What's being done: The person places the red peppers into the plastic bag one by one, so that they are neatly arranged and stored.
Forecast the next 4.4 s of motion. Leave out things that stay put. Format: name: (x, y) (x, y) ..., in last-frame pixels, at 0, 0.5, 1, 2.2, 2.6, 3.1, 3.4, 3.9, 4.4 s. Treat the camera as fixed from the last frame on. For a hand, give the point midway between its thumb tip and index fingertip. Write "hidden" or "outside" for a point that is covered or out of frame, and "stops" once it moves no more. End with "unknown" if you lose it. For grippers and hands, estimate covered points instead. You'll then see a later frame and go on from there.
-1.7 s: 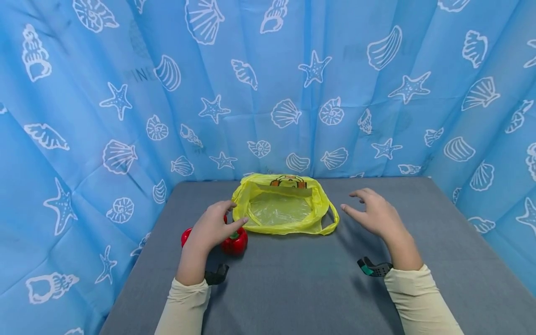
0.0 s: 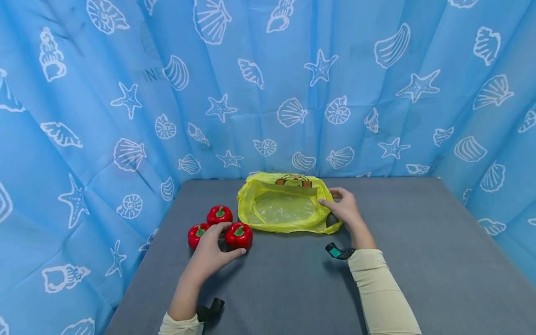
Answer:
red bell pepper: (239, 237) (238, 237) (240, 236) (266, 226) (272, 218) (285, 211) (291, 206) (295, 201) (293, 202)
left hand: (243, 237) (244, 237) (247, 234) (274, 224) (280, 216) (293, 209) (299, 205) (303, 199) (301, 200)

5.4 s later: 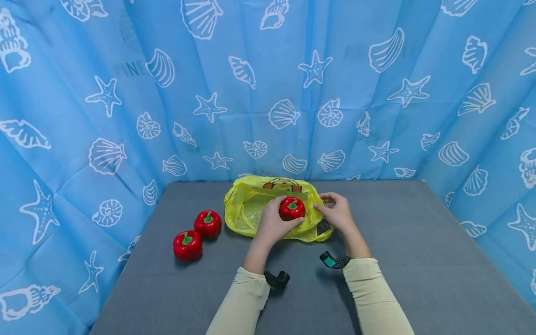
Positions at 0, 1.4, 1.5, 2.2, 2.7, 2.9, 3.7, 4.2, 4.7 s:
left hand: (299, 207) (300, 211) (300, 212) (301, 211) (300, 211) (298, 210) (281, 203) (263, 199) (247, 196)

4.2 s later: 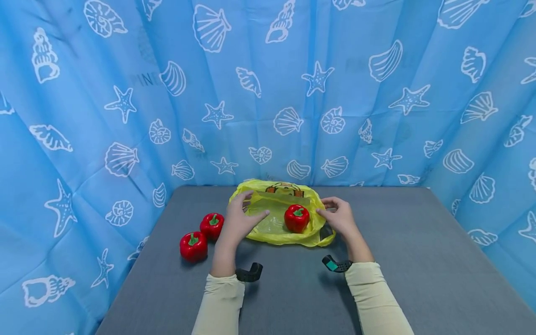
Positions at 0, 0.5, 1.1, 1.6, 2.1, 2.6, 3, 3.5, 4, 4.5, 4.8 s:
red bell pepper: (193, 247) (193, 247) (193, 247) (193, 247) (193, 247) (193, 247) (193, 245) (193, 245) (190, 243) (184, 235) (183, 229)
left hand: (266, 202) (251, 199) (228, 203) (202, 215) (193, 232) (199, 240) (200, 244) (200, 244) (197, 242) (193, 234) (191, 227)

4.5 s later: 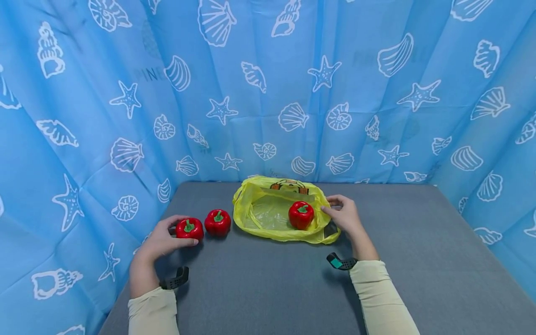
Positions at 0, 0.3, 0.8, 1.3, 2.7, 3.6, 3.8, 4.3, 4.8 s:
red bell pepper: (189, 231) (188, 225) (186, 217) (188, 214) (202, 208) (210, 208) (212, 208) (216, 209) (222, 209)
left hand: (198, 230) (196, 223) (193, 215) (194, 211) (209, 204) (218, 204) (219, 204) (224, 204) (230, 206)

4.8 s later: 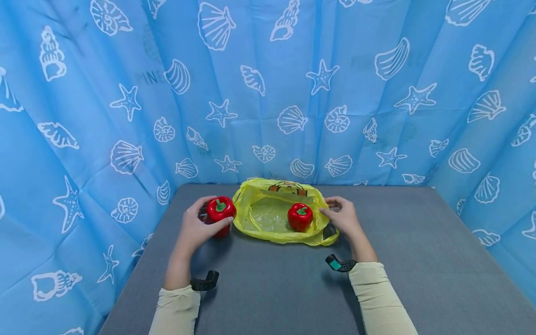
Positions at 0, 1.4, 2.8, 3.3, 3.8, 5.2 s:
red bell pepper: (221, 210) (247, 219) (268, 210) (270, 210) (272, 212) (276, 217)
left hand: (229, 207) (256, 218) (275, 207) (278, 207) (281, 209) (284, 214)

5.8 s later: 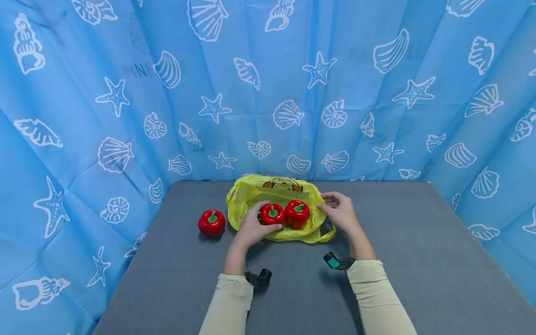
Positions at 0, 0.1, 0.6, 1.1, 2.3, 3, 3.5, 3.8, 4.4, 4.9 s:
left hand: (280, 213) (280, 213) (280, 213) (281, 213) (280, 212) (279, 212) (280, 212) (280, 212) (268, 205) (244, 199)

